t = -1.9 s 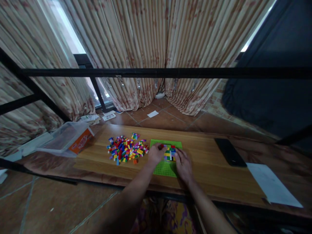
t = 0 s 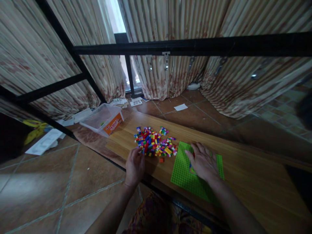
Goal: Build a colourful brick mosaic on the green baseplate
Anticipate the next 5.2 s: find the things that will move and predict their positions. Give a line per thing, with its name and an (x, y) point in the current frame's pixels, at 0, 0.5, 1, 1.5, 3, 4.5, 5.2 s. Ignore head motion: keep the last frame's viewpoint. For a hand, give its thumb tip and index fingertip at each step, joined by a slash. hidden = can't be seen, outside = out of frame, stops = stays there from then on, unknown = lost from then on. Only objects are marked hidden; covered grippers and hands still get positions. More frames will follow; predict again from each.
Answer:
yellow rectangular brick: (168, 151) (168, 151) (170, 150) (221, 169) (197, 157) stops
left hand: (143, 154)/(143, 149) (126, 139)/(124, 134) stops
right hand: (187, 151)/(192, 144) (174, 153)/(174, 149) (171, 153)/(168, 148) (222, 171)/(223, 166) (194, 161)/(201, 157) (197, 159)/(194, 154) (196, 158)/(195, 150)

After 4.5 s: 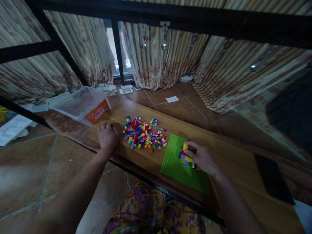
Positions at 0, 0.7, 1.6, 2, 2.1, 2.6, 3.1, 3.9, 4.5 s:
orange square brick: (151, 151) (151, 151) (151, 154) (193, 150) (193, 148) (189, 147) stops
right hand: (185, 150)/(183, 145) (185, 149)/(184, 141) (152, 155)/(148, 155) (193, 152)/(190, 149) (194, 150)/(191, 147) (190, 148)/(186, 146) (189, 148)/(186, 147) (166, 142)/(162, 140) (168, 141)/(167, 139)

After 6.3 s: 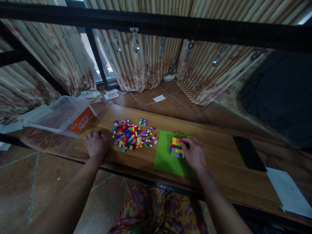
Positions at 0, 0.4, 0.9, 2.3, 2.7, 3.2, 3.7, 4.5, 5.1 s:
small magenta brick: hidden hidden hidden hidden hidden hidden (143, 132) (148, 139) (152, 178)
right hand: (182, 141)/(181, 141) (183, 140)/(181, 140) (182, 140)/(179, 142) (181, 141)/(179, 143) (181, 142)/(179, 140) (153, 136)/(149, 137) (144, 132)/(142, 133) (150, 141)/(147, 140) (152, 179)/(151, 177)

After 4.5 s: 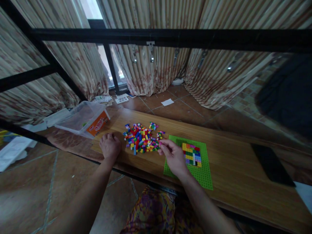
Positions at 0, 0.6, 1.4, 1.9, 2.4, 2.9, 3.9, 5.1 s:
small magenta brick: (159, 142) (163, 182) (196, 148) stops
right hand: (161, 145)/(159, 143) (164, 183)/(162, 181) (199, 152)/(196, 151) (195, 147)/(192, 148) (195, 149)/(191, 149) (196, 151)/(190, 149) (176, 161)/(171, 158) (149, 155)/(148, 155)

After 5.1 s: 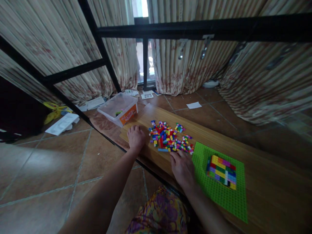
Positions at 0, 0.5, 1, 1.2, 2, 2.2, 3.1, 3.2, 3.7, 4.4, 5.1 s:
long light blue brick: (163, 150) (160, 150) (171, 157) (184, 166) (230, 168) (228, 166) (225, 163) stops
right hand: (172, 156)/(169, 155) (163, 151)/(160, 151) (172, 159)/(168, 159) (184, 168)/(180, 168) (231, 168)/(224, 166) (231, 171)/(225, 169) (231, 166)/(229, 162) (234, 164)/(232, 159) (221, 158)/(218, 156) (238, 159)/(225, 157) (235, 162)/(225, 158)

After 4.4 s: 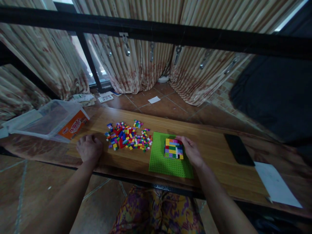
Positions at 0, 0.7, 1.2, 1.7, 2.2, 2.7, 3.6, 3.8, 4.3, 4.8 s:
small yellow-orange brick: hidden hidden hidden hidden hidden hidden (129, 138) (147, 139) (180, 141) (179, 142)
right hand: (180, 137)/(175, 138) (179, 140)/(174, 140) (158, 147)/(155, 146) (140, 146)/(137, 146) (129, 141)/(128, 140) (127, 140)/(126, 142) (129, 140)/(128, 142) (149, 139)/(146, 138) (181, 138)/(180, 139) (178, 140)/(176, 142)

